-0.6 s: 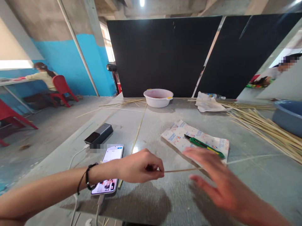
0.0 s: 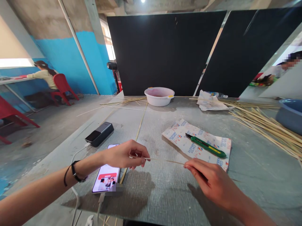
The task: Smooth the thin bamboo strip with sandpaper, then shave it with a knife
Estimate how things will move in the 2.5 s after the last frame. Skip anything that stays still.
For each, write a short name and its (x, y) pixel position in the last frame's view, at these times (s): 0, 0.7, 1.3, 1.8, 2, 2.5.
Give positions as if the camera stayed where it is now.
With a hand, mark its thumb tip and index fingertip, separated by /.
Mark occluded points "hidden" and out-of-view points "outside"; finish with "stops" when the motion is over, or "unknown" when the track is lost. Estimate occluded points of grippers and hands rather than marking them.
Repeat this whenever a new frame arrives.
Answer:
thin bamboo strip: (176, 163) (181, 165) (164, 188) (167, 180) (168, 176) (172, 169)
left hand: (148, 164)/(147, 165) (150, 174)/(151, 177) (156, 194)/(159, 196) (161, 183)/(162, 194) (166, 182)/(165, 187) (162, 176)/(170, 181)
right hand: (190, 167)/(184, 172) (190, 167)/(183, 162) (171, 189)/(165, 197) (171, 182)/(169, 190) (173, 178)/(171, 187) (178, 172)/(171, 173)

